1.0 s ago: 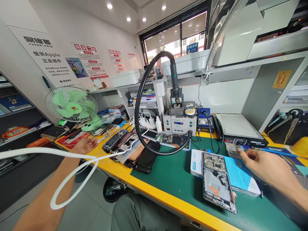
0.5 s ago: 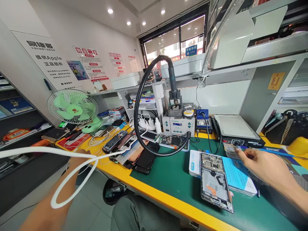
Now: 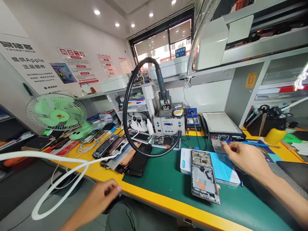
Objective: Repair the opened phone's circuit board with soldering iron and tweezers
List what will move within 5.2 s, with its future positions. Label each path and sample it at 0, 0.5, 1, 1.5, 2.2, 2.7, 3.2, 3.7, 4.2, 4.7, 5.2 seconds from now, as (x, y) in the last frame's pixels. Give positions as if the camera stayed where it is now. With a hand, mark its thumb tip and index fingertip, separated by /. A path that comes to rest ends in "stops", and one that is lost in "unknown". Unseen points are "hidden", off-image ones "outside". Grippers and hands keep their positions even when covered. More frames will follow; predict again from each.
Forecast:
opened phone with exposed circuit board: (204, 175) (204, 175) (204, 175) (205, 170) (202, 168) (203, 168) (203, 167) (202, 168) (202, 168) (203, 166) (191, 175)
yellow rubber band: hidden hidden hidden hidden hidden hidden (226, 140) (227, 139) (218, 149) (224, 179) (219, 185)
left hand: (124, 188)/(119, 194) (191, 207)/(193, 175) (198, 189)/(198, 177) (206, 193)/(205, 171) (202, 189)/(203, 171) (201, 188)/(203, 170) (203, 185)/(204, 166) (193, 158)/(182, 165) (199, 169)/(202, 187) (208, 184)/(207, 192) (198, 180)/(197, 181)
right hand: (222, 145)/(230, 156) (229, 144)/(240, 156) (225, 145)/(237, 157) (220, 145)/(229, 160) (226, 145)/(223, 146) (210, 144)/(214, 145) (223, 137)/(224, 135) (225, 140)/(230, 139) (218, 145)/(218, 152) (221, 179)/(220, 172) (211, 194)/(213, 172)

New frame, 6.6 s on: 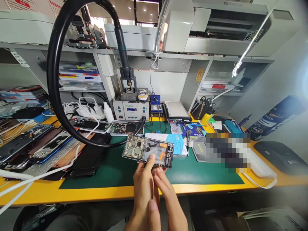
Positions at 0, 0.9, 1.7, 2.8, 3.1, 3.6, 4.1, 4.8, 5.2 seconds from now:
opened phone with exposed circuit board: (148, 151) (157, 143) (158, 151) (162, 162) (162, 156) (159, 146) (159, 143) (161, 145) (163, 150)
yellow rubber band: (165, 156) (156, 156) (154, 162) (151, 171) (152, 167) (154, 159) (156, 156) (158, 157) (159, 163)
yellow rubber band: hidden hidden (177, 123) (179, 148) (178, 144) (169, 132) (170, 127) (174, 123) (168, 134)
left hand: (156, 154)/(155, 155) (158, 143)/(158, 139) (161, 148)/(162, 146) (165, 158)/(165, 158) (164, 151)/(169, 149) (162, 142)/(165, 138) (162, 138)/(162, 136) (163, 141)/(163, 139) (165, 146)/(164, 147)
right hand: (155, 199)/(155, 177) (175, 128)/(177, 128) (179, 122)/(179, 118) (175, 154)/(167, 142) (172, 147)/(170, 146) (168, 130)/(172, 135) (175, 125)/(175, 119) (180, 117)/(181, 119) (169, 132)/(168, 134)

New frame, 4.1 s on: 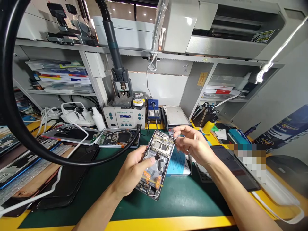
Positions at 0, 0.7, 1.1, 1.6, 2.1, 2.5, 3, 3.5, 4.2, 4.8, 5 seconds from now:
opened phone with exposed circuit board: (155, 164) (158, 166) (160, 173) (161, 173) (164, 183) (162, 177) (157, 168) (157, 168) (160, 166) (160, 163) (159, 162)
yellow rubber band: (151, 182) (153, 184) (155, 192) (155, 194) (155, 201) (155, 196) (153, 187) (155, 188) (158, 183) (161, 180) (160, 179)
yellow rubber band: (169, 141) (174, 137) (167, 150) (171, 146) (180, 157) (175, 149) (167, 140) (166, 140) (166, 139) (159, 139) (159, 138)
left hand: (158, 158)/(159, 153) (160, 161)/(161, 156) (163, 167)/(161, 167) (164, 167)/(163, 168) (169, 176)/(167, 173) (166, 169)/(167, 162) (159, 162)/(161, 155) (162, 163)/(161, 153) (162, 135)/(162, 142) (154, 133)/(155, 142) (151, 132)/(154, 143)
right hand: (175, 140)/(175, 131) (181, 130)/(183, 132) (168, 148)/(166, 149) (171, 138)/(171, 141) (169, 143)/(166, 143) (170, 138)/(167, 139) (173, 144)/(170, 142) (172, 143)/(170, 144) (172, 141)/(171, 144) (164, 143)/(166, 147) (165, 141)/(166, 147)

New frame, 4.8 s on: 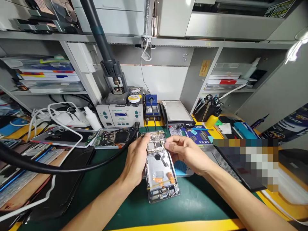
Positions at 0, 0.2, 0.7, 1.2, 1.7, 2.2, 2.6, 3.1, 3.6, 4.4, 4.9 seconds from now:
opened phone with exposed circuit board: (160, 167) (159, 166) (160, 169) (160, 169) (161, 168) (163, 166) (163, 165) (158, 166) (149, 165) (152, 165) (152, 166)
yellow rubber band: (162, 185) (160, 185) (160, 190) (160, 189) (160, 188) (164, 182) (164, 179) (156, 188) (147, 182) (151, 182) (151, 183)
yellow rubber band: (158, 139) (158, 138) (161, 138) (161, 139) (163, 141) (163, 146) (163, 146) (159, 138) (154, 137) stops
crumpled white wipe: hidden hidden hidden hidden hidden hidden hidden hidden hidden (198, 142) (196, 150)
left hand: (152, 133)/(154, 142) (149, 132)/(153, 144) (153, 135)/(155, 151) (153, 137)/(155, 152) (153, 139)/(155, 156) (156, 144)/(162, 154) (154, 145)/(161, 157) (164, 141)/(161, 136) (157, 139)/(158, 138) (157, 135)/(161, 138) (158, 138)/(162, 139)
right hand: (163, 144)/(166, 148) (164, 142)/(167, 147) (169, 135)/(173, 150) (169, 135)/(173, 151) (170, 142)/(173, 150) (169, 147)/(174, 154) (169, 146)/(177, 156) (165, 138)/(170, 150) (202, 148)/(190, 146) (202, 137)/(197, 135) (210, 145)/(198, 141)

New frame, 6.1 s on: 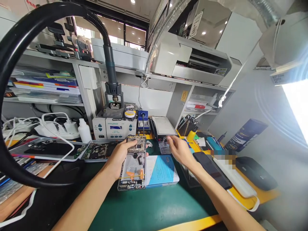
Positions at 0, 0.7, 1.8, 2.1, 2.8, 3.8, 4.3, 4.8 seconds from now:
opened phone with exposed circuit board: (133, 162) (126, 159) (118, 149) (124, 154) (140, 168) (148, 167) stops
yellow rubber band: (131, 178) (122, 175) (117, 166) (122, 171) (138, 186) (148, 182) stops
yellow rubber band: (137, 138) (133, 134) (118, 124) (125, 128) (145, 139) (148, 144) stops
metal tweezers: hidden hidden hidden (150, 148) (174, 132) (186, 141) (182, 149) (183, 148)
left hand: (139, 139)/(143, 141) (135, 138)/(138, 136) (120, 130)/(128, 128) unknown
right hand: (167, 138)/(165, 141) (192, 155)/(188, 155) (145, 147)/(147, 148) (145, 141)/(146, 143) (178, 120)/(173, 127) (175, 141)/(174, 140) (170, 148)/(168, 147) (171, 148)/(168, 146)

